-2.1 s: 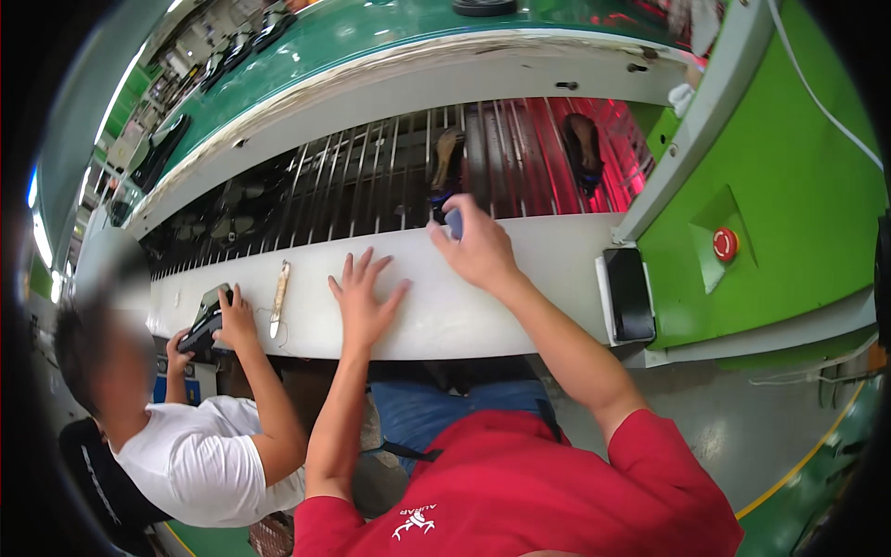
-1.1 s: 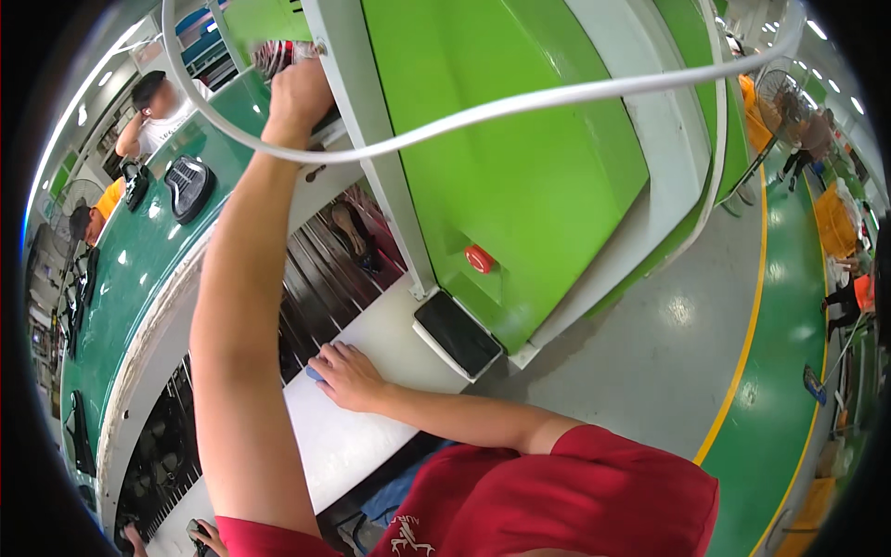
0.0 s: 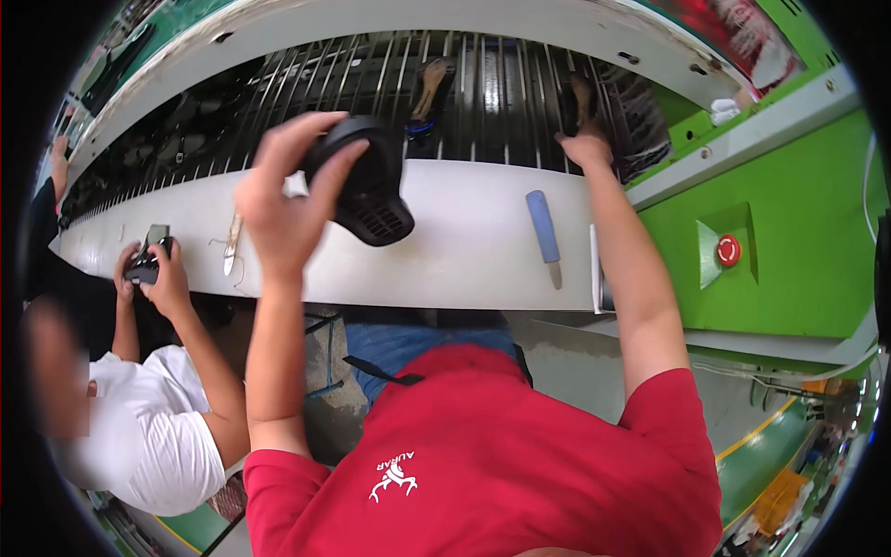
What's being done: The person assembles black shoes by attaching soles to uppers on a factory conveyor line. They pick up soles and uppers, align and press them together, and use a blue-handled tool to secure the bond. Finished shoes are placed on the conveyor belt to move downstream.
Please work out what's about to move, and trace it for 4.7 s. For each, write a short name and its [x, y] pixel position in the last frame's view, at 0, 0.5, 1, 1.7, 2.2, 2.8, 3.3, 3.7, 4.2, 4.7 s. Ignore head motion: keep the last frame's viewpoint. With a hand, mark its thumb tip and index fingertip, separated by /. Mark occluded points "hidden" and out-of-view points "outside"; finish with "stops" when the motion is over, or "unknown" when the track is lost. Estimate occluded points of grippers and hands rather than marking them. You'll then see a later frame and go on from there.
black rubber sole: [362, 181] [420, 284] [341, 179] [400, 215] [419, 257] [413, 234] [411, 227] [388, 242] [391, 252] [389, 255]
glossy black shoe upper on green last: [578, 103] [577, 98] [479, 162] [452, 179] [482, 203] [501, 219] [529, 211] [467, 265] [428, 289] [429, 287]
left hand: [352, 148]/[327, 116] [409, 253]/[406, 251] [295, 111]/[303, 115] [379, 175]/[361, 151] [384, 178]/[382, 156] [401, 154]/[376, 141] [402, 164]/[385, 129] [380, 177]/[375, 146] [427, 245]/[371, 162] [428, 243]/[371, 167]
right hand: [557, 134]/[589, 112] [566, 116]/[600, 104] [501, 226]/[472, 204] [404, 167]/[420, 134] [441, 169]/[437, 148] [482, 198]/[489, 156] [511, 270]/[560, 219] [469, 357]/[495, 270] [456, 375]/[472, 283] [456, 375]/[472, 282]

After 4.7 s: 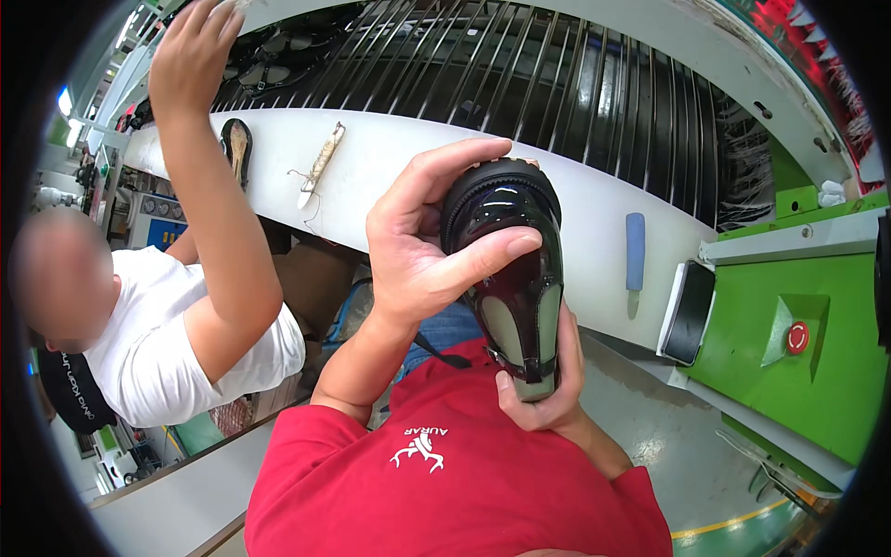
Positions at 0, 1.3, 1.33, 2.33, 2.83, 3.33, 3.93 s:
black rubber sole: [490, 240] [487, 266] [493, 268] [592, 262] [594, 261] [591, 261] [565, 261]
glossy black shoe upper on green last: [517, 283] [539, 275] [542, 277] [593, 284] [596, 278] [591, 281] [570, 283]
left hand: [535, 240]/[494, 140] [551, 239]/[523, 155] [557, 237]/[530, 152] [611, 279]/[579, 189] [606, 286]/[582, 189] [607, 288]/[576, 187] [585, 285]/[550, 184]
right hand: [508, 374]/[557, 289] [527, 364]/[579, 292] [529, 361]/[583, 289] [577, 327]/[618, 281] [578, 319]/[622, 269] [573, 315]/[623, 262] [564, 317]/[616, 262]

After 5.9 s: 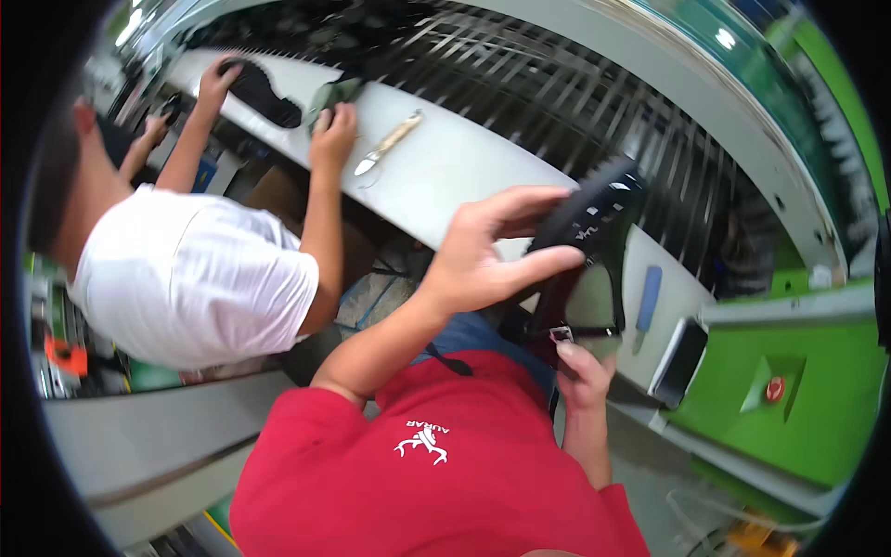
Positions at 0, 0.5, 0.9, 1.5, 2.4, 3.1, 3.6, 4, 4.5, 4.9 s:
black rubber sole: [554, 248] [545, 244] [548, 240] [562, 229] [517, 281] [537, 260] [615, 292] [600, 255] [596, 190] [601, 203]
glossy black shoe upper on green last: [588, 272] [586, 274] [588, 270] [533, 266] [479, 321] [493, 293] [624, 263] [590, 227] [535, 186] [545, 192]
left hand: [580, 259]/[577, 193] [544, 262]/[544, 220] [539, 250]/[539, 220] [496, 217]/[493, 179] [417, 223]/[492, 236] [454, 189]/[503, 203] [546, 262]/[549, 304] [591, 261]/[584, 176] [554, 135]/[532, 113] [568, 168]/[549, 118]
right hand: [564, 350]/[585, 299] [566, 342]/[567, 293] [568, 337]/[571, 290] [522, 340]/[582, 277] [515, 295]/[524, 266] [514, 338]/[547, 263] [670, 306]/[697, 240] [648, 202]/[649, 145] [661, 149]/[601, 118] [660, 161]/[599, 128]

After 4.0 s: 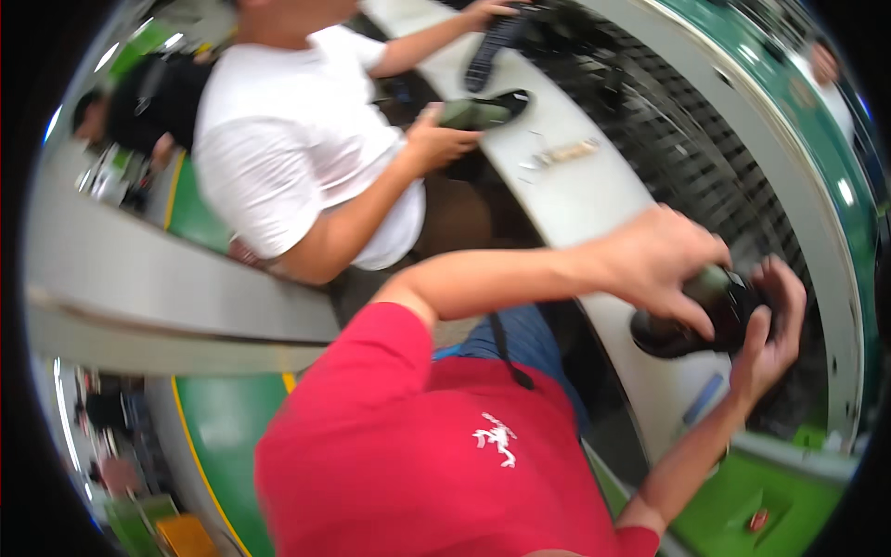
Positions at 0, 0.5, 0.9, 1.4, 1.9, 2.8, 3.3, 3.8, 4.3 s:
black rubber sole: [707, 331] [714, 279] [718, 291] [726, 304] [733, 328] [616, 360] [612, 351] [634, 345] [645, 350]
glossy black shoe upper on green last: [707, 306] [677, 253] [688, 262] [701, 278] [708, 308] [629, 322] [622, 318] [654, 316] [667, 329]
left hand: [697, 334]/[719, 263] [712, 221]/[697, 193] [715, 252]/[711, 204] [695, 291]/[718, 231] [676, 332]/[722, 270] [570, 332]/[603, 293] [582, 365]/[616, 309] [605, 327]/[670, 290] [640, 344]/[702, 310]
right hand: [761, 305]/[773, 262] [773, 269]/[741, 222] [773, 278]/[741, 231] [767, 302]/[743, 252] [752, 330]/[744, 284] [593, 372]/[618, 343] [598, 369]/[618, 337] [636, 360]/[688, 341] [637, 351]/[683, 344]

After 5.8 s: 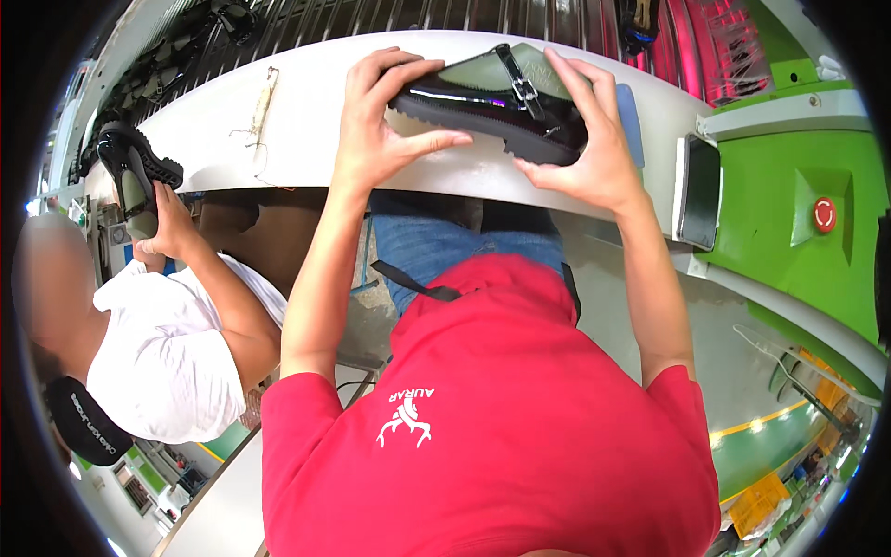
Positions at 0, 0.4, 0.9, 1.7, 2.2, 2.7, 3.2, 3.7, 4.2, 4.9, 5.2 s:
black rubber sole: [480, 127] [479, 119] [470, 141] [456, 150] [462, 173] [489, 80] hidden hidden hidden hidden hidden
glossy black shoe upper on green last: [490, 89] [496, 86] [484, 104] [482, 111] [476, 134] [527, 51] hidden hidden hidden hidden hidden
left hand: [456, 137]/[438, 66] [456, 124]/[436, 62] [453, 145]/[430, 77] [359, 97]/[398, 62] [316, 89]/[396, 71] [376, 95]/[378, 85] [418, 97]/[406, 90] [419, 100]/[410, 96] [410, 104]/[400, 106] [426, 115]/[416, 114] [426, 119]/[415, 118]
right hand: [532, 160]/[548, 53] [516, 161]/[563, 48] [503, 179]/[550, 70] [522, 161]/[595, 72] [519, 152]/[520, 114] [632, 81]/[615, 49] unknown

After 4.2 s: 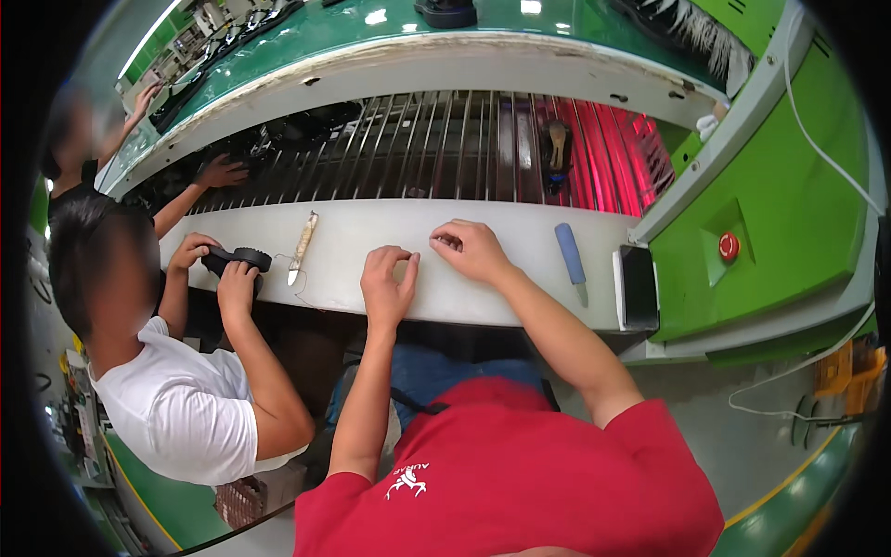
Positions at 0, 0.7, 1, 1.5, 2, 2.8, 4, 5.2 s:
black rubber sole: [654, 28] [654, 28] [654, 28] [654, 28] [654, 28] [636, 17] [461, 244] [447, 245]
left hand: [414, 257]/[407, 257] [425, 264]/[419, 263] [425, 267]/[417, 266] [420, 271]/[413, 252] [420, 270]/[413, 251] [418, 260]/[412, 259] [450, 259]/[440, 243] [422, 182]/[421, 176]
right hand: [434, 244]/[435, 239] [447, 246]/[445, 240] [471, 209]/[467, 203] [421, 262]/[427, 263] [419, 264]/[425, 264] [652, 27]/[682, 37] [473, 260]/[475, 235] [478, 170]/[497, 145]

